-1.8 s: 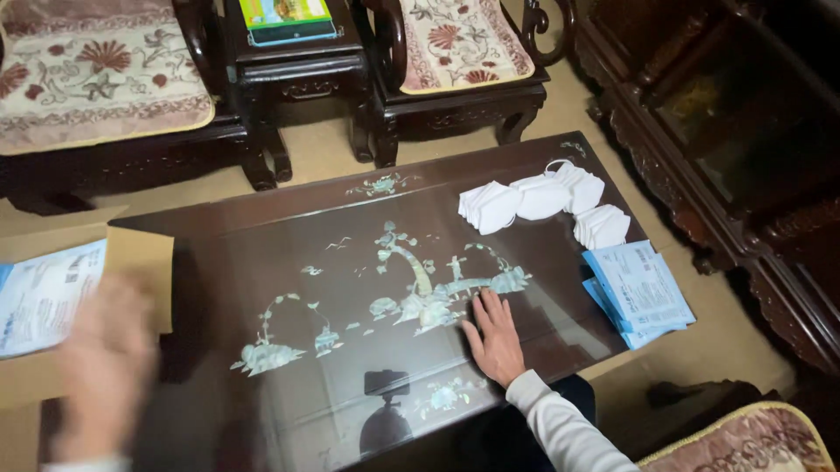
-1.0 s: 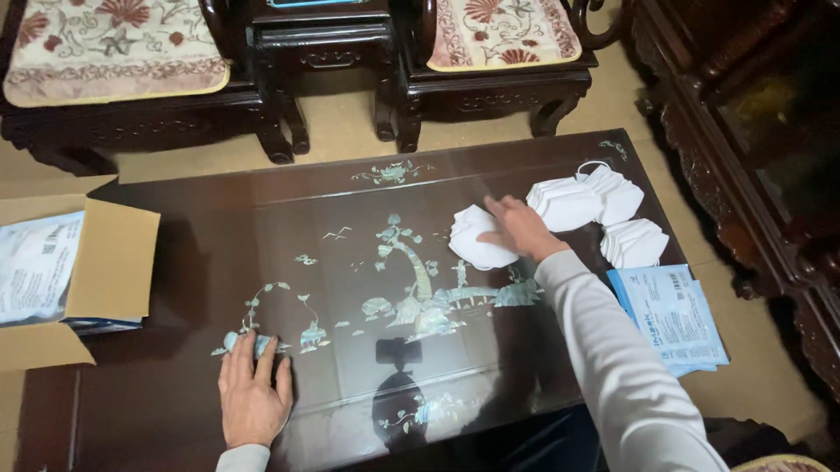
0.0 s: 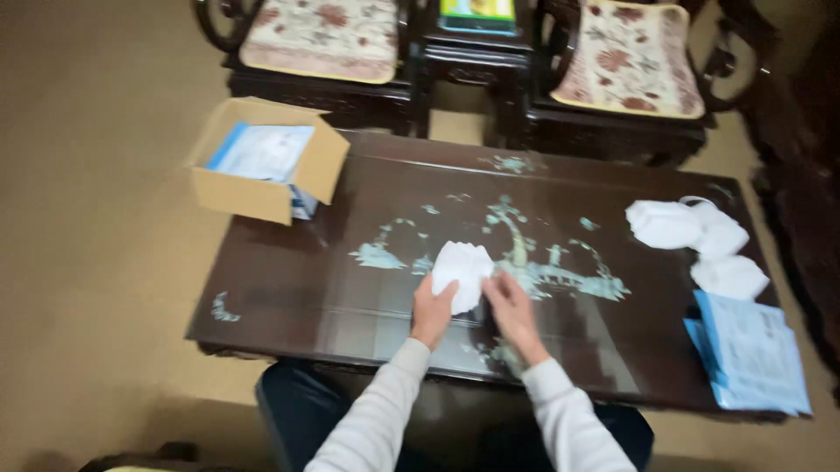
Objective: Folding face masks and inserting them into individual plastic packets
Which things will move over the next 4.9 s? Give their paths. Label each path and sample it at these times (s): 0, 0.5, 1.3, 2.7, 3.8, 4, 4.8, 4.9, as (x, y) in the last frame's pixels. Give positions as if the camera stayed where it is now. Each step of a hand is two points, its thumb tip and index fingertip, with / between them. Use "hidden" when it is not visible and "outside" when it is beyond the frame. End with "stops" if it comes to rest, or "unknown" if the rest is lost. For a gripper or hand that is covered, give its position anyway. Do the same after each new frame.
stack of white face masks: (461, 274) (319, 251) (321, 252) (315, 255) stops
blue and white plastic packet: (752, 349) (752, 349) (752, 349) (752, 349) (758, 346) (710, 290) (576, 288) (567, 288)
left hand: (457, 280)/(443, 272) (317, 259)/(281, 238) (309, 253)/(309, 252) (467, 299)/(467, 293) (467, 289)/(458, 289) (470, 288)/(460, 288) (472, 291)/(466, 290) (482, 294)/(477, 294)
right hand: (488, 280)/(494, 272) (531, 312)/(552, 292) (536, 310)/(557, 292) (491, 290)/(485, 290) (728, 349)/(729, 346) (692, 319)/(691, 315) (542, 300)/(548, 299) (534, 303)/(540, 304)

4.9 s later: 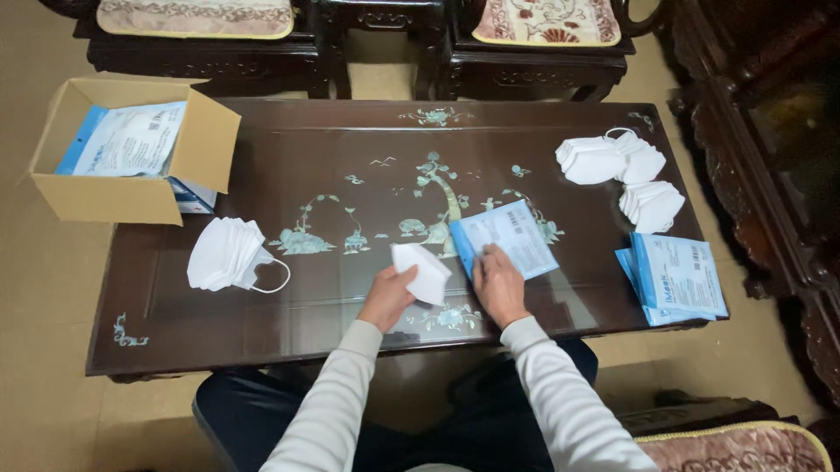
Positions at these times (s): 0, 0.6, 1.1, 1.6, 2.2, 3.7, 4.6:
blue and white plastic packet: (504, 243) (454, 267) (442, 262) (444, 261) (443, 264) (526, 254) (526, 253)
left hand: (420, 264)/(416, 264) (428, 275)/(424, 272) (439, 257)/(435, 256) (436, 263)/(430, 260) (421, 265)/(412, 274) (220, 262)/(178, 246) (410, 261)/(408, 261)
right hand: (474, 262)/(480, 263) (434, 285)/(438, 281) (443, 263)/(452, 236) (440, 265)/(448, 236) (429, 269)/(436, 243) (510, 249)/(528, 233) (420, 248)/(419, 257)

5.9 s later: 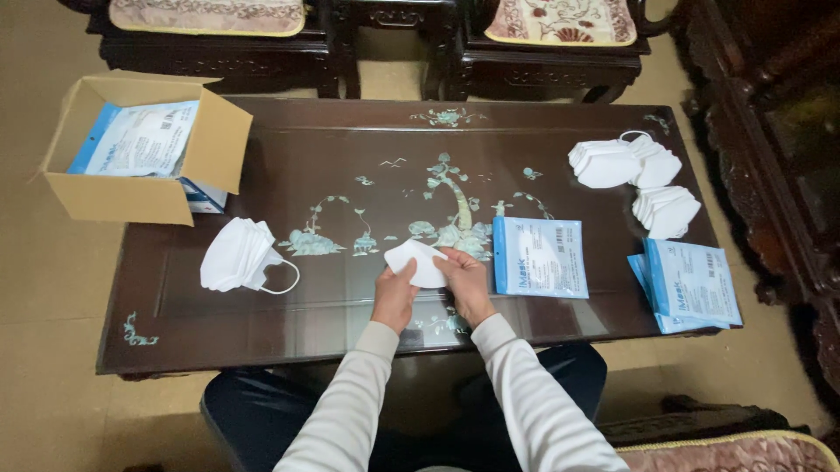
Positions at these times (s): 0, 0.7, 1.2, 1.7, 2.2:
blue and white plastic packet: (539, 257) (543, 257) (481, 265) (459, 268) (458, 266)
white face mask: (417, 262) (420, 269) (443, 282) (423, 275) (438, 262)
left hand: (417, 257)/(413, 255) (418, 262)/(415, 259) (446, 276)/(442, 275) (431, 257)/(429, 263) (457, 268)/(446, 269)
right hand: (434, 259)/(442, 251) (506, 263)/(517, 258) (464, 279)/(467, 281) (459, 270)/(468, 245) (457, 272)/(463, 243)

